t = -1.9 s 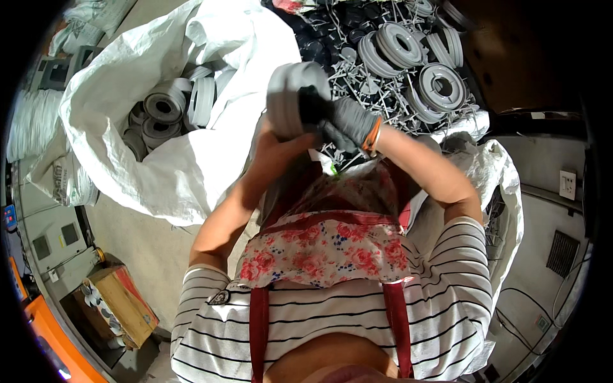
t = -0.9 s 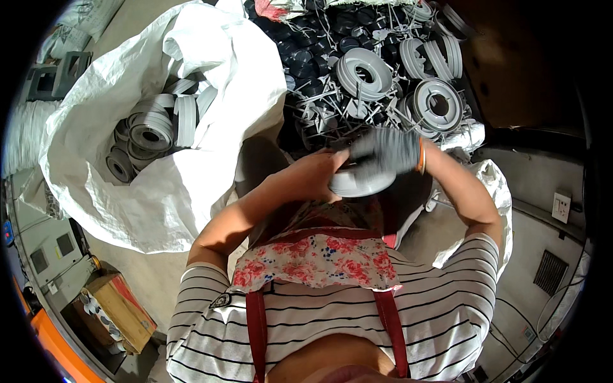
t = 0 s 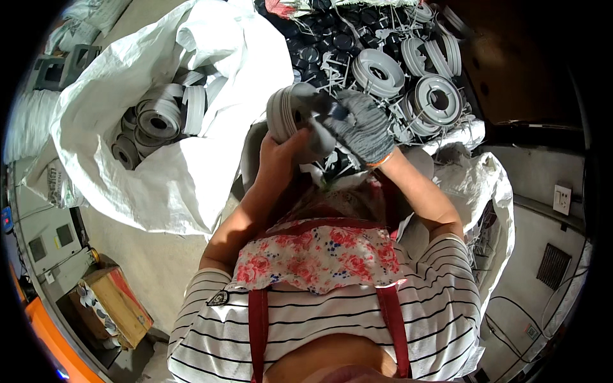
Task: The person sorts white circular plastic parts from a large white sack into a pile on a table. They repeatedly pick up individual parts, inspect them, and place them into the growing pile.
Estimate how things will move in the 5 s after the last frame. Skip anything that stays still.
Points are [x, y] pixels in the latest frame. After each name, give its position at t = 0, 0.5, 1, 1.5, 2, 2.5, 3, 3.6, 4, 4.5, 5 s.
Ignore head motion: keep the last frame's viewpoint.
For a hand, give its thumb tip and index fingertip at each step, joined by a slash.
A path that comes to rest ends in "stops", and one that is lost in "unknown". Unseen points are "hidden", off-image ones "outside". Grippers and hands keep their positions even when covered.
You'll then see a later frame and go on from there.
grey plastic wheel: [299, 123] [304, 137] [303, 123] [298, 123] [159, 132] stops
grey plastic wheel: [378, 73] [378, 73] [378, 73] [378, 73] [374, 78] [313, 127] [297, 121] [308, 120] [312, 125] [335, 117] [327, 119]
black plastic cap: [324, 107] [318, 146] [317, 132] [313, 132] hidden hidden hidden hidden hidden hidden hidden
black plastic cap: hidden hidden hidden hidden hidden hidden [331, 91] [328, 115] [326, 137] hidden hidden
left hand: [304, 132]/[305, 123] [299, 161]/[306, 150] [310, 162]/[308, 147] [307, 164]/[304, 151] [289, 130]/[287, 116] [317, 157]/[308, 138] [301, 127]/[303, 121] [308, 138]/[309, 129] [312, 149]/[311, 144] [328, 176]/[321, 130] [315, 171]/[315, 127]
right hand: [330, 122]/[338, 103] [318, 154]/[308, 123] [320, 150]/[328, 138] [313, 149]/[308, 126] [354, 101]/[356, 97] [313, 69]/[324, 72] [343, 87]/[347, 71] [341, 127]/[342, 110] [320, 150]/[322, 110] [349, 115]/[329, 110] [338, 110]/[324, 110]

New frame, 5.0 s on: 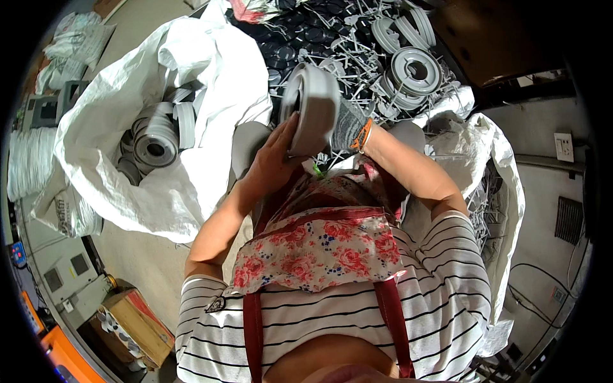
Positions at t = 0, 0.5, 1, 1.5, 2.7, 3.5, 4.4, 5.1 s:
grey plastic wheel: [310, 109] [164, 94] stops
grey plastic wheel: [416, 71] [407, 77] [298, 117] [266, 115] [293, 124] [177, 105] [183, 110] [183, 110]
grey plastic wheel: hidden hidden [419, 70] [419, 70] [419, 70] [421, 72] [243, 123] [289, 127]
black plastic cap: hidden hidden hidden hidden hidden hidden [301, 99] [298, 132]
left hand: [300, 156]/[292, 113] [281, 138]/[269, 100] [306, 147]/[294, 126] [273, 129]/[266, 120] [298, 143]/[297, 134] [215, 120]/[192, 107] [248, 141]/[244, 126] [281, 147]/[285, 138]
right hand: [313, 95]/[301, 98] [387, 105]/[393, 95] [288, 71]/[292, 63] [304, 78]/[298, 74] [300, 135]/[301, 110] [413, 81]/[424, 68] [303, 92]/[312, 90] [296, 144]/[290, 107]

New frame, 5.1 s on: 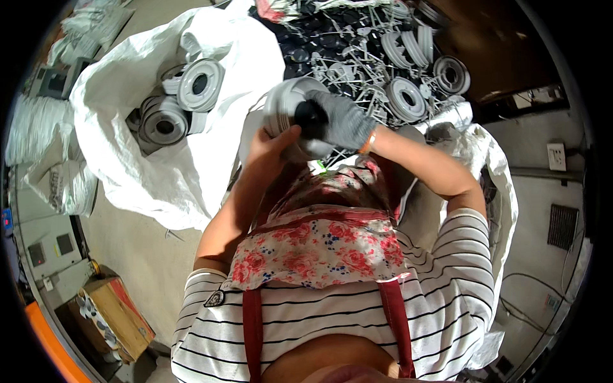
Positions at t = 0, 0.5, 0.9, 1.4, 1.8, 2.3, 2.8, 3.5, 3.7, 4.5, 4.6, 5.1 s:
grey plastic wheel: [299, 118] [213, 87] [145, 113] [145, 113] [145, 113] [145, 113] [145, 113] [145, 113] [145, 113] [145, 113] hidden hidden
grey plastic wheel: [406, 100] [406, 100] [395, 83] [307, 108] [304, 113] [315, 115] [318, 111] [312, 121] [315, 117] [210, 81] [170, 84] [209, 76]
black plastic cap: hidden hidden hidden hidden hidden [340, 63] [323, 114] [321, 120] [322, 115] hidden hidden hidden
left hand: [296, 126]/[299, 121] [244, 107]/[195, 87] [291, 114]/[288, 104] [286, 115]/[292, 108] [295, 117]/[294, 109] [314, 116]/[314, 112] [303, 110]/[310, 109] [299, 112]/[312, 116] [306, 114]/[314, 113] [257, 97]/[219, 82] [200, 82]/[158, 83] [369, 57]/[361, 53]
right hand: [308, 128]/[305, 95] [330, 94]/[333, 84] [377, 87]/[390, 85] [330, 90]/[332, 81] [330, 86]/[333, 80] [344, 71]/[347, 67] [323, 123]/[322, 88] [318, 135]/[319, 95] [319, 129]/[325, 96] [326, 108]/[330, 113] [354, 74]/[365, 74] [433, 37]/[439, 32]

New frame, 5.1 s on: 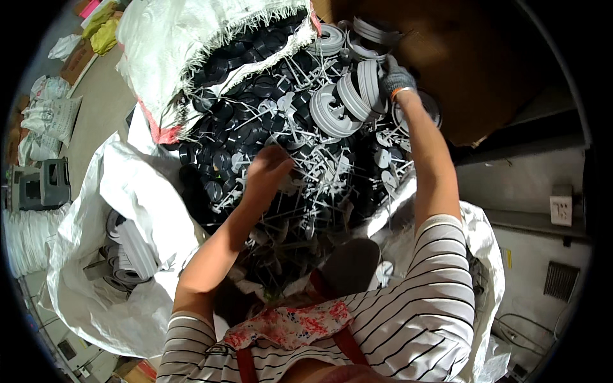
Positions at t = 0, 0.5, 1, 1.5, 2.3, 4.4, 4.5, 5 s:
grey plastic wheel: [333, 110] [319, 128] [223, 258] [205, 263] [206, 311] hidden hidden hidden
grey plastic wheel: [353, 97] [349, 130] [259, 274] stops
grey plastic wheel: [372, 86] [372, 119] [320, 292] [289, 267] stops
grey plastic wheel: hidden hidden [285, 197] [285, 197] [285, 197] [213, 238] [209, 243] [227, 243]
left hand: [290, 162]/[283, 150] [312, 129]/[303, 126] [240, 280]/[210, 249] [220, 293]/[194, 251] [206, 317]/[213, 296] [200, 265]/[206, 249] [198, 268]/[201, 249] [201, 273]/[212, 257]
right hand: [384, 70]/[392, 57] [367, 111]/[364, 100] [316, 259]/[313, 251] [302, 121]/[318, 100] [235, 307]/[207, 273] [260, 138]/[269, 127] [274, 124]/[277, 110] [232, 230]/[222, 223]

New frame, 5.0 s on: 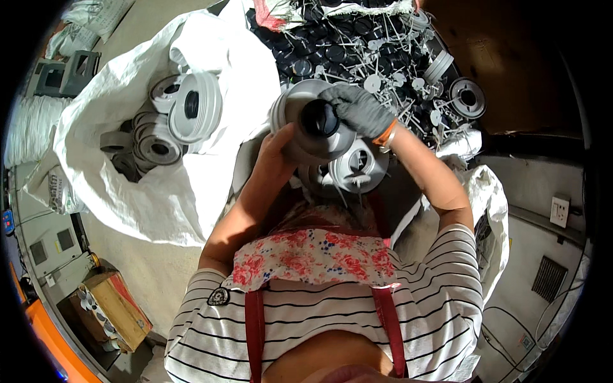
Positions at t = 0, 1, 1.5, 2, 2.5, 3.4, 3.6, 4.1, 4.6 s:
grey plastic wheel: [358, 164] [358, 164] [358, 164] [358, 164] [358, 164] [353, 168] [343, 176] [318, 149] [272, 127]
grey plastic wheel: [312, 121] [296, 170] [286, 173] [272, 177] [269, 161] [183, 91] [151, 114] stops
black plastic cap: [318, 118] [306, 163] [301, 157] [290, 166] [287, 150] [171, 119] [148, 114] stops
left hand: [292, 129]/[305, 121] [278, 187]/[287, 179] [281, 195]/[289, 190] [253, 186]/[275, 177] [269, 196]/[270, 186] [191, 118]/[181, 96] [147, 124]/[131, 117] [317, 189]/[313, 149] [298, 146]/[289, 122]
right hand: [334, 103]/[327, 94] [305, 192]/[290, 171] [298, 190]/[284, 169] [287, 189]/[283, 159] [285, 184]/[287, 166] [353, 158]/[360, 130] [354, 164]/[359, 145] [350, 88]/[348, 87] [333, 61]/[336, 55]

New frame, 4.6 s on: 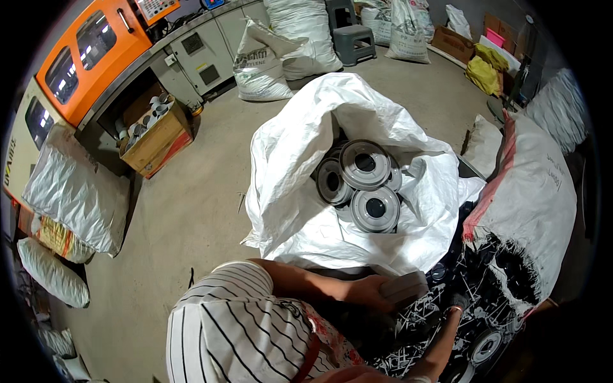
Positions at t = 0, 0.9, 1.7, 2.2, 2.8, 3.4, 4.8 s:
grey plastic wheel: [371, 323] [371, 323] hidden hidden [379, 326] [396, 320] [382, 317]
grey plastic wheel: [403, 289] [382, 300] [376, 300] [366, 297] [362, 164] [321, 209] [321, 209]
black plastic cap: hidden [399, 301] [372, 319] [363, 318] hidden hidden hidden
left hand: [393, 312]/[407, 294] [370, 298]/[382, 303] [353, 315]/[358, 321] [346, 315]/[350, 318] [365, 262]/[372, 214] [371, 334]/[392, 318] [363, 328]/[370, 323]
right hand: [457, 287]/[463, 287] [384, 312]/[405, 297] [361, 320]/[374, 309] [353, 323]/[367, 304] [393, 336]/[395, 339] [423, 368]/[431, 371] [372, 328]/[392, 323]

